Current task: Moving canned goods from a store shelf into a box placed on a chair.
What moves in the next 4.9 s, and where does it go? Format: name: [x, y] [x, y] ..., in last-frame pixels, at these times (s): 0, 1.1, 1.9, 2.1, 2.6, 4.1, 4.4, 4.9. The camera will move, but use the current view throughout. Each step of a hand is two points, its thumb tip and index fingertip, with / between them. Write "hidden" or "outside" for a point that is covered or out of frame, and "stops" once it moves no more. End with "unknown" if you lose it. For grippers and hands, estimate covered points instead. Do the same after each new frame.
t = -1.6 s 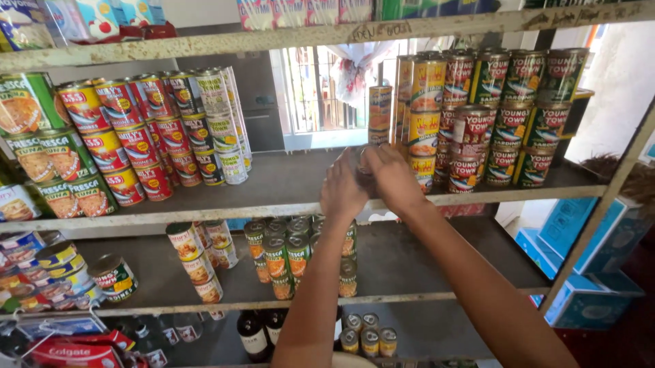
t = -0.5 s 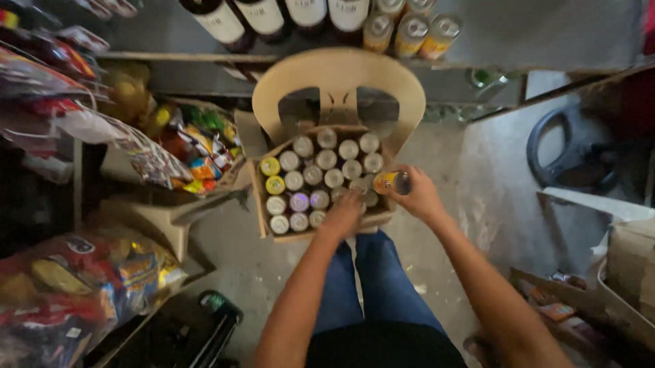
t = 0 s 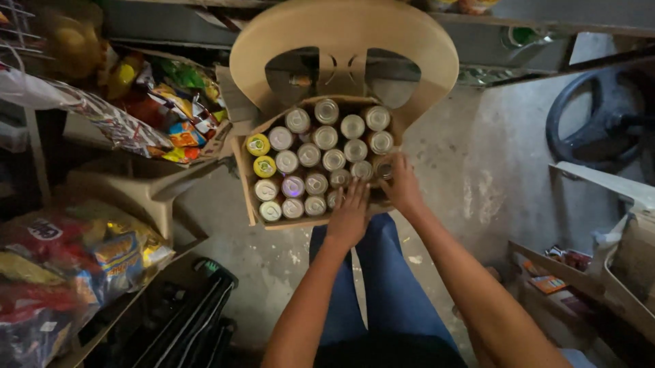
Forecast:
orange-labelled can: [385, 170] [380, 171] hidden hidden hidden [393, 186] stops
orange-labelled can: hidden hidden hidden hidden hidden [430, 151] [405, 192] [391, 197]
right hand: [380, 181]/[386, 157] [389, 192]/[389, 162] unknown

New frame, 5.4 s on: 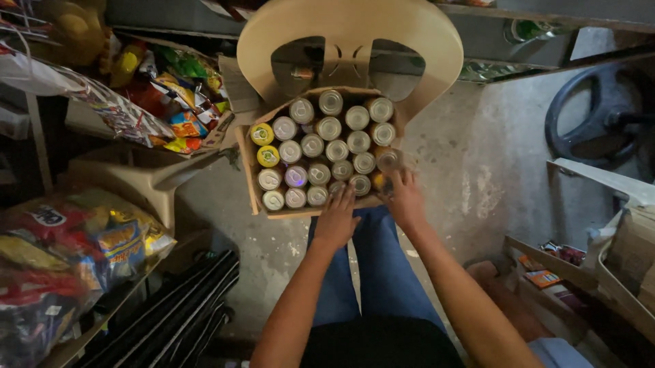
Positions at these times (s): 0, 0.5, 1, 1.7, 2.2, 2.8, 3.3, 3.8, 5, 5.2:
orange-labelled can: [384, 183] [380, 181] [397, 206] stops
orange and blue Argentina can: hidden hidden hidden hidden hidden hidden [314, 146] [292, 170] [254, 182] [254, 182]
left hand: [360, 219]/[353, 190] [358, 214]/[352, 185] [457, 58]/outside unknown
right hand: [380, 196]/[391, 170] [388, 209]/[375, 181] [500, 57]/outside unknown

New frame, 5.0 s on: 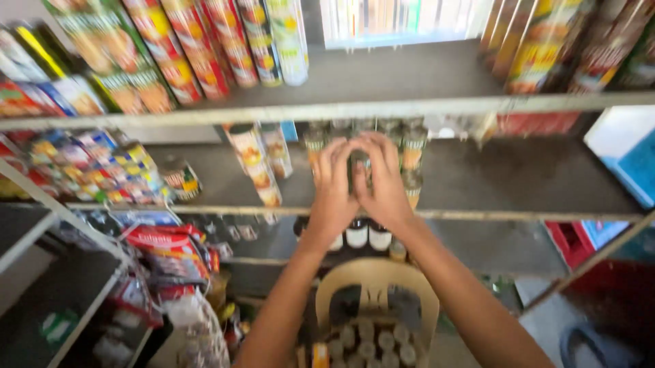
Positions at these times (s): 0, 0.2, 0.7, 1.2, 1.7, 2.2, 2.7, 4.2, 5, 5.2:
orange and blue Argentina can: [320, 356] [320, 356] [320, 356] [320, 356] [320, 356] [320, 356] [327, 343] hidden hidden hidden
white and green Young's Town can: outside outside outside outside [321, 171] [358, 347] [345, 341] hidden hidden hidden
white and green Young's Town can: [288, 26] [288, 26] [288, 26] [288, 26] [288, 26] [288, 26] [288, 26] [288, 26] [300, 17] [335, 91]
left hand: [362, 173]/[352, 142] [332, 108]/[326, 72] [310, 69]/[276, 29] [293, 67]/[266, 38] [293, 166]/[307, 156] outside/[343, 353] outside/[347, 360] [321, 98]/[304, 64] [312, 98]/[278, 61] [307, 113]/[289, 79]
right hand: [360, 168]/[355, 142] [340, 99]/[339, 65] [283, 5]/outside outside [328, 188]/[344, 138] [358, 359]/[370, 327] [361, 360]/[356, 327] [320, 72]/[324, 22] [295, 40]/outside [328, 107]/[350, 61]

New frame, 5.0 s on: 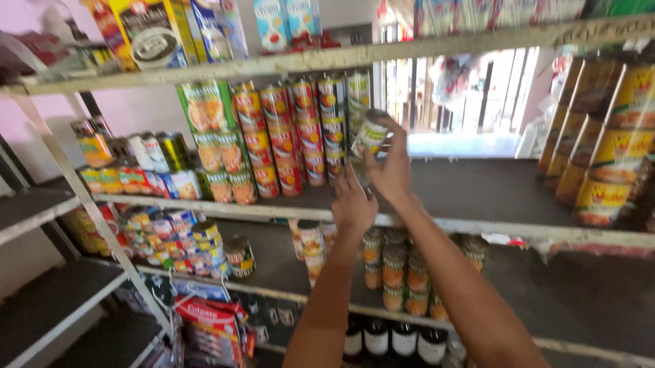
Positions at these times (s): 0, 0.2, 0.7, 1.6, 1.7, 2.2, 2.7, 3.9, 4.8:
white and green Young's Town can: [370, 136] [394, 194] outside outside outside outside hidden hidden outside
white and green Young's Town can: [359, 172] [359, 172] hidden hidden hidden hidden hidden [364, 174] [423, 366]
left hand: [370, 193]/[345, 162] [365, 206]/[354, 178] outside outside outside outside outside [376, 206]/[346, 175] outside/[418, 337]
right hand: [363, 150]/[381, 120] [386, 205]/[409, 170] outside outside outside outside outside [373, 183]/[366, 155] outside/[424, 332]

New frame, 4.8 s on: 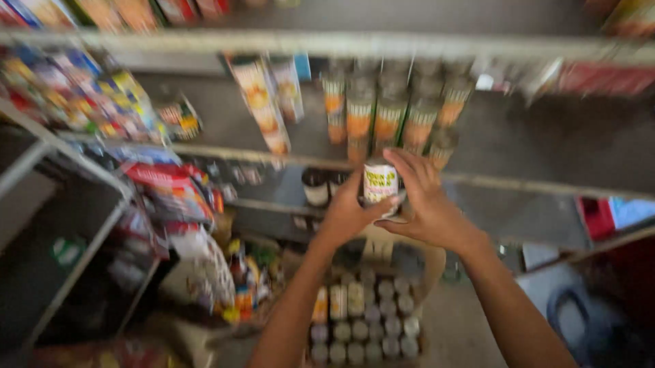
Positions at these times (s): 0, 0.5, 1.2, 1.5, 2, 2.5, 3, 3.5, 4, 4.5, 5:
white and green Young's Town can: [338, 302] [338, 302] [332, 261] [329, 259] [331, 260] [337, 263] hidden hidden hidden hidden hidden
white and green Young's Town can: [355, 298] [355, 298] [346, 257] [345, 253] [351, 257] [354, 256] hidden hidden hidden hidden hidden
white and green Young's Town can: [381, 185] [404, 297] [387, 272] [379, 263] [380, 262] [380, 258] [376, 263] [371, 269] stops
left hand: [394, 199]/[380, 164] [367, 313]/[368, 285] [354, 280]/[364, 256] [353, 277]/[357, 248] [355, 277]/[357, 246] [358, 276]/[360, 250] [350, 254]/[345, 229] [335, 70]/[326, 28] [341, 10]/outside [335, 9]/outside outside
right hand: [380, 226]/[386, 155] [400, 311]/[399, 271] [383, 284]/[377, 250] [374, 277]/[366, 242] [373, 275]/[370, 239] [376, 284]/[374, 249] [360, 261]/[349, 230] [343, 76]/[331, 25] outside outside outside

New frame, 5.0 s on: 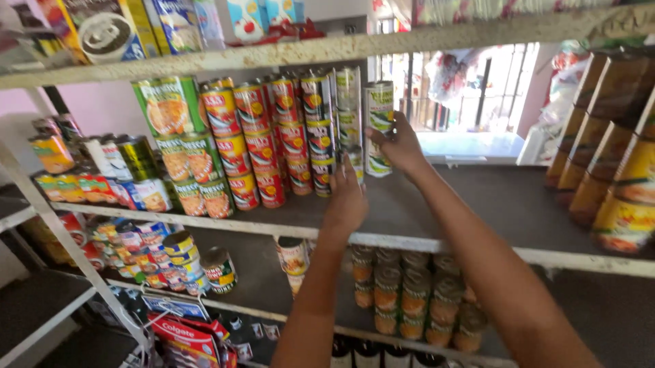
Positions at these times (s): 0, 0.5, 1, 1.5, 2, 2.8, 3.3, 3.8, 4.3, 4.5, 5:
white and green Young's Town can: [380, 106] [416, 150] [422, 343] outside outside outside outside hidden hidden hidden hidden
white and green Young's Town can: [379, 154] [400, 198] [400, 198] [400, 198] [400, 198] [400, 198] [400, 198] [400, 198] [400, 192] [411, 218] outside
left hand: [361, 189]/[341, 156] [359, 184]/[352, 157] [419, 334]/[412, 304] outside outside outside outside/[398, 346] [400, 209]/[372, 177] [421, 198]/[395, 180] [422, 221]/[404, 201] outside
right hand: [367, 128]/[382, 114] [399, 177]/[414, 165] outside/[436, 302] outside outside outside outside/[403, 339] [430, 215]/[440, 178] [411, 231]/[443, 173] [406, 264]/[460, 189] outside

